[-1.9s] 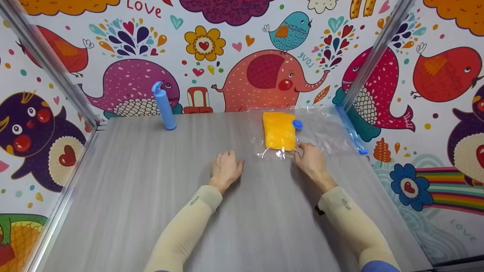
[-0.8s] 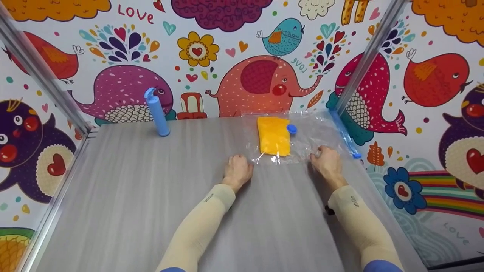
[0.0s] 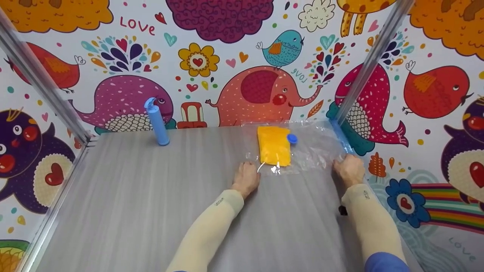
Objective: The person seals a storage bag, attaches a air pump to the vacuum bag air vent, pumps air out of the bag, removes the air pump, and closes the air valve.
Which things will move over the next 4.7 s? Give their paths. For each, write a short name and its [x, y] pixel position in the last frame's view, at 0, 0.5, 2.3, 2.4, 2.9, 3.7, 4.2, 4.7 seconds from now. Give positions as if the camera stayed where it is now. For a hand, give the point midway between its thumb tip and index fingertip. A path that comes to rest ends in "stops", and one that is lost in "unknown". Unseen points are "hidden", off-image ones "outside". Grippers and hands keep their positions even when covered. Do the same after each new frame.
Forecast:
clear vacuum storage bag with yellow cloth inside: [299, 146] [299, 146] [298, 147] [297, 147] [293, 149] [284, 151] [280, 152] [272, 154]
left hand: [256, 175] [258, 174] [249, 170] [249, 171] [245, 173] [236, 176] [232, 180] [223, 182]
right hand: [339, 164] [342, 166] [352, 165] [352, 166] [348, 167] [338, 165] [337, 167] [331, 169]

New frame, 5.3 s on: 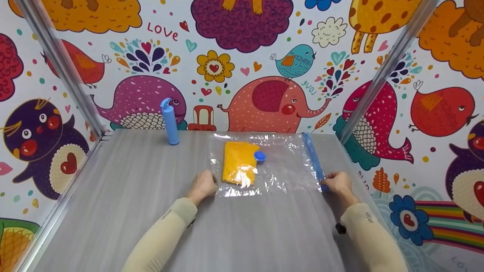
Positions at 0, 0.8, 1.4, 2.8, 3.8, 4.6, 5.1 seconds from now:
clear vacuum storage bag with yellow cloth inside: [266, 163] [255, 167] [244, 171] [230, 175] stops
left hand: [214, 188] [200, 192] [185, 195] [235, 187] [262, 197] [261, 192] [256, 189]
right hand: [322, 185] [312, 192] [303, 197] [277, 196] [265, 191] [261, 183] [256, 183]

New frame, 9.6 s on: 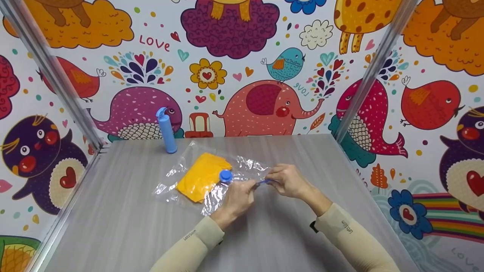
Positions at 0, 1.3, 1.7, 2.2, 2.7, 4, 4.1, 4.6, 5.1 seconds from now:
right hand: [266, 184] [267, 184] [267, 184] [268, 184] [270, 184] [272, 181] [272, 181] [274, 179] [277, 178]

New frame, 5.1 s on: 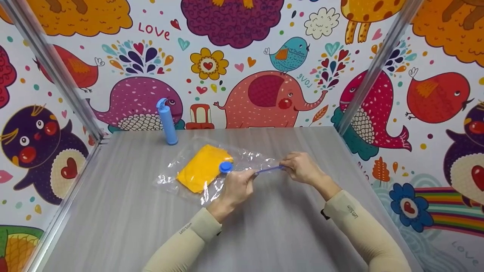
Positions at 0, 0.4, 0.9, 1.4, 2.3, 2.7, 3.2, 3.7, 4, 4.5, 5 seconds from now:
right hand: [279, 170] [282, 170] [283, 169] [286, 169] [287, 167] [288, 166] [289, 165] [293, 164] [294, 164] [297, 161] [293, 165]

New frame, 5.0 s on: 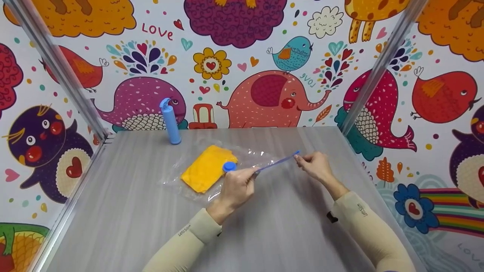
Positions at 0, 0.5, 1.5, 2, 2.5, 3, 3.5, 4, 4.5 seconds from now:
left hand: [259, 175] [263, 177] [252, 185] [192, 165] [178, 174] [172, 180] [170, 191] [165, 195] [177, 183]
right hand: [295, 165] [289, 165] [287, 171] [286, 172] [286, 173] [290, 167] [288, 163] stops

